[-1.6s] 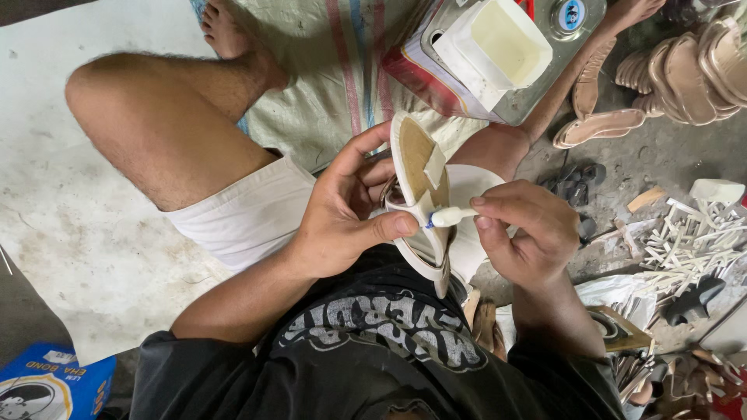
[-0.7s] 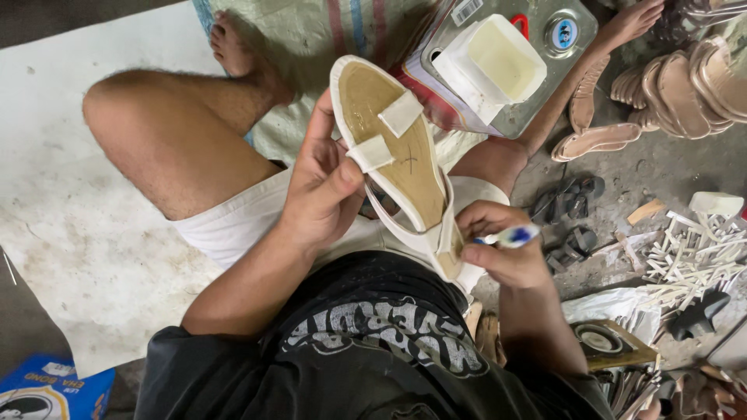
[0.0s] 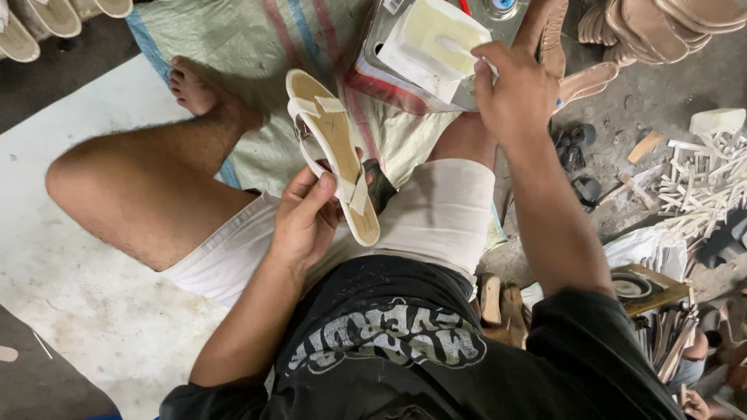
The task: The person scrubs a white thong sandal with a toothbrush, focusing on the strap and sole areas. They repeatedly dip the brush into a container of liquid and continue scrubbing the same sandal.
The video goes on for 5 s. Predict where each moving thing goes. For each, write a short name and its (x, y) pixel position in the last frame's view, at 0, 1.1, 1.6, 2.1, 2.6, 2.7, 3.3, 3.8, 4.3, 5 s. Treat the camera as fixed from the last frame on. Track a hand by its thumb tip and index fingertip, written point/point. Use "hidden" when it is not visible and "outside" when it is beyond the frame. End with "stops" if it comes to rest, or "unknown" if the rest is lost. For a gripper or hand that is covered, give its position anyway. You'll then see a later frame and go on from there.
white thong sandal with tan sole: (335, 157) (364, 174) (349, 159) (328, 154) (324, 151) (329, 152) (351, 165) (330, 154) (327, 155) (375, 148)
white and blue toothbrush: (486, 63) (412, 175) (418, 189) (413, 207) (417, 207) (419, 201) (422, 197) (420, 215) (443, 246) (468, 102)
left hand: (329, 180)/(344, 155) (350, 208)/(363, 203) (343, 203)/(355, 195) (328, 189)/(344, 183) (338, 193)/(347, 191) (340, 197)/(348, 190) (355, 209)/(364, 205) (337, 197)/(347, 194) (320, 172)/(338, 157) (381, 180)/(358, 157)
right hand: (481, 63)/(478, 53) (412, 174)/(411, 166) (413, 191)/(414, 183) (412, 206)/(413, 200) (419, 208)/(418, 199) (421, 204)/(420, 196) (419, 201)/(422, 191) (416, 215)/(418, 204) (407, 255)/(426, 217) (472, 114)/(472, 95)

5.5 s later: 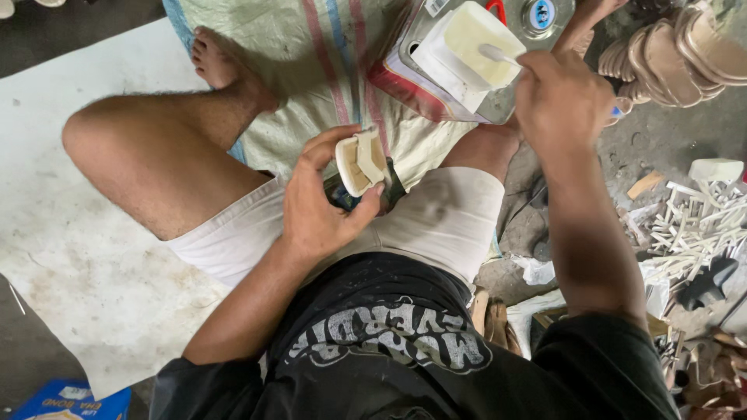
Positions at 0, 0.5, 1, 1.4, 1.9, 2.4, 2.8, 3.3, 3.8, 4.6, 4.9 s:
white thong sandal with tan sole: (362, 166) (384, 176) (381, 173) (388, 177) (412, 211) (401, 225) (392, 238) (383, 222) (392, 211) (399, 216) (389, 205)
white and blue toothbrush: (537, 70) (431, 217) (431, 221) (435, 222) (475, 166) (461, 180) (460, 191) (477, 182) (452, 175) (451, 182) (446, 210)
left hand: (376, 185)/(339, 145) (387, 200)/(372, 202) (389, 196)/(373, 194) (395, 195)/(374, 176) (396, 232)/(408, 169) (388, 231)/(406, 168) (388, 235)/(410, 170) (379, 191)/(394, 181) (377, 210)/(393, 215) (386, 218)/(402, 224) (374, 207)/(394, 209)
right hand: (531, 76)/(524, 69) (435, 217)/(428, 204) (427, 225)/(426, 213) (431, 224)/(431, 216) (472, 170)/(476, 155) (463, 178)/(467, 172) (462, 187)/(463, 182) (490, 191)/(480, 174) (452, 184)/(452, 170) (456, 185)/(457, 178) (446, 206)/(447, 199)

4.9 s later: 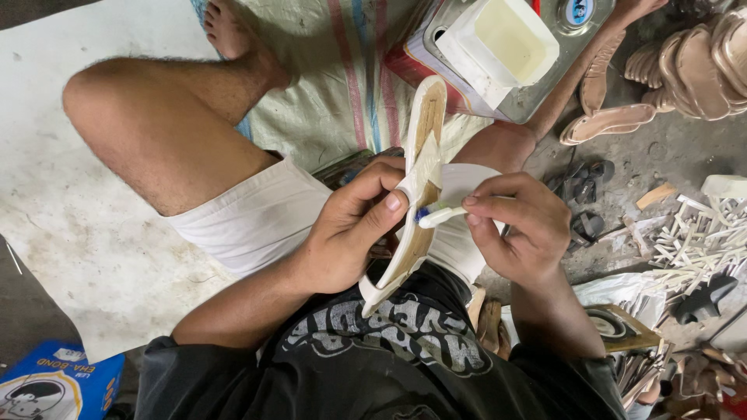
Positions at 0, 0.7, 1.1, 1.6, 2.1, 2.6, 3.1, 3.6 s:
white thong sandal with tan sole: (414, 198) (398, 166) (391, 150) (380, 150) (408, 196) (374, 186) (383, 199) (414, 186)
white and blue toothbrush: (469, 209) (448, 207) (436, 231) (431, 236) (502, 117) (495, 190) (505, 265) (483, 152)
left hand: (399, 199)/(418, 202) (380, 181)/(396, 176) (371, 163)/(391, 165) (355, 147)/(377, 152) (380, 177)/(406, 173) (390, 227)/(351, 152) (405, 217)/(366, 158) (422, 225)/(400, 159)
right hand: (469, 204)/(473, 197) (444, 207)/(450, 199) (431, 233)/(437, 223) (427, 239)/(432, 231) (500, 130)/(505, 114) (496, 196)/(500, 178) (507, 268)/(497, 251) (494, 172)/(468, 143)

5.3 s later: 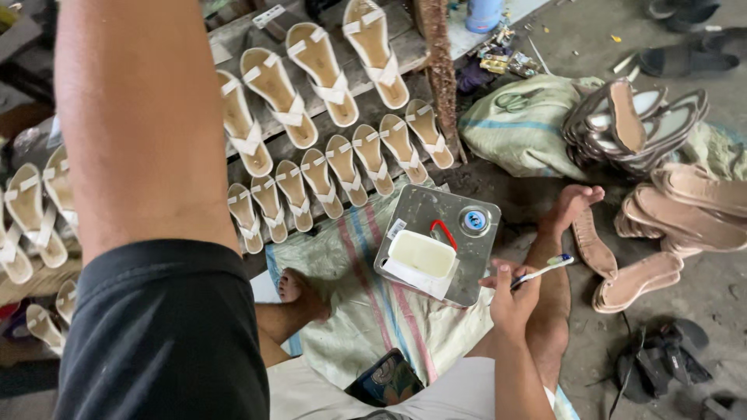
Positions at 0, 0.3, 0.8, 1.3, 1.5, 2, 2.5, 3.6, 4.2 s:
white thong sandal with tan sole: hidden hidden hidden (362, 242) (356, 288) (372, 314) (342, 297) (342, 282) (353, 298)
white and blue toothbrush: (535, 274) (535, 275) (530, 279) (420, 276) (419, 303) (438, 324) (456, 218) (394, 296) (392, 301)
left hand: (278, 11)/outside (287, 20)/outside (177, 49)/(145, 27) (365, 293)/(366, 287) (299, 282)/(327, 247) (336, 295)/(348, 269) (355, 317)/(326, 279) (368, 308)/(347, 301) (370, 327)/(335, 301)
right hand: (505, 266)/(516, 272) (510, 263)/(518, 270) (509, 263)/(517, 267) (385, 292)/(402, 287) (393, 329)/(413, 318) (417, 346)/(429, 339) (454, 223)/(451, 216) (396, 300)/(395, 290) (392, 303)/(391, 293)

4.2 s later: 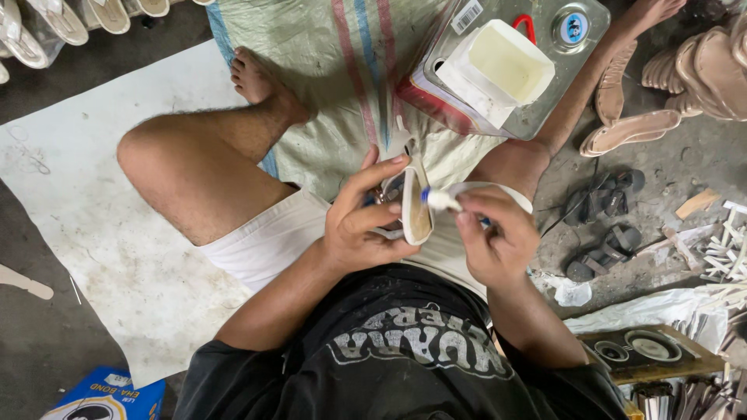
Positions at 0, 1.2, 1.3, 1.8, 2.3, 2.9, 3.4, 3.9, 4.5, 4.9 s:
white thong sandal with tan sole: (414, 198) (423, 219) (422, 220) (423, 231) (416, 224) (413, 227) (386, 183) (405, 144) (385, 152) (388, 159)
white and blue toothbrush: (465, 210) (473, 216) (473, 217) (471, 220) (480, 225) (473, 244) (498, 229) (489, 205) (552, 106) (553, 121)
left hand: (426, 238)/(395, 204) (420, 274)/(410, 177) (417, 274)/(408, 173) (409, 260)/(410, 160) (404, 245)/(392, 147) (382, 231)/(386, 140) (336, 185)/(338, 98) (404, 209)/(423, 146) (385, 179)/(394, 177) (370, 179)/(394, 170)
right hand: (463, 212)/(468, 199) (472, 214)/(475, 208) (469, 215)/(474, 208) (473, 216)/(477, 208) (481, 219)/(485, 215) (475, 237)/(472, 233) (476, 248)/(470, 215) (453, 230)/(446, 207) (555, 112)/(557, 102) (561, 125)/(562, 117)

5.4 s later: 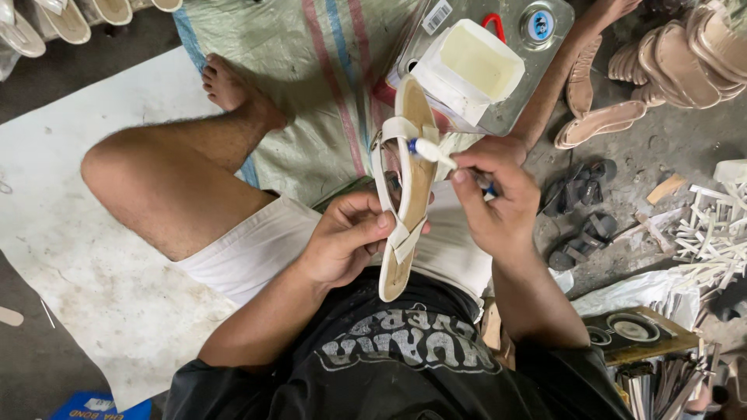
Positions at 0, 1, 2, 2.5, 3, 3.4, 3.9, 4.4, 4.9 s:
white thong sandal with tan sole: (406, 189) (372, 163) (361, 158) (369, 157) (408, 142) (408, 163) (400, 175) (375, 164) (385, 168)
white and blue toothbrush: (460, 169) (449, 211) (461, 219) (463, 234) (496, 219) (506, 209) (513, 83) (515, 145) (440, 196)
left hand: (386, 220)/(404, 216) (371, 201)/(387, 199) (382, 205)/(389, 199) (376, 190)/(383, 194) (410, 200)/(420, 179) (408, 195)/(400, 178) (405, 210)/(380, 176) (377, 177)/(352, 160) (388, 193)/(367, 200)
right hand: (458, 173)/(460, 160) (447, 210)/(451, 204) (462, 219)/(465, 211) (459, 235)/(464, 225) (458, 198)/(478, 194) (470, 202)/(487, 195) (516, 90)/(514, 77) (518, 147)/(518, 132) (439, 201)/(440, 186)

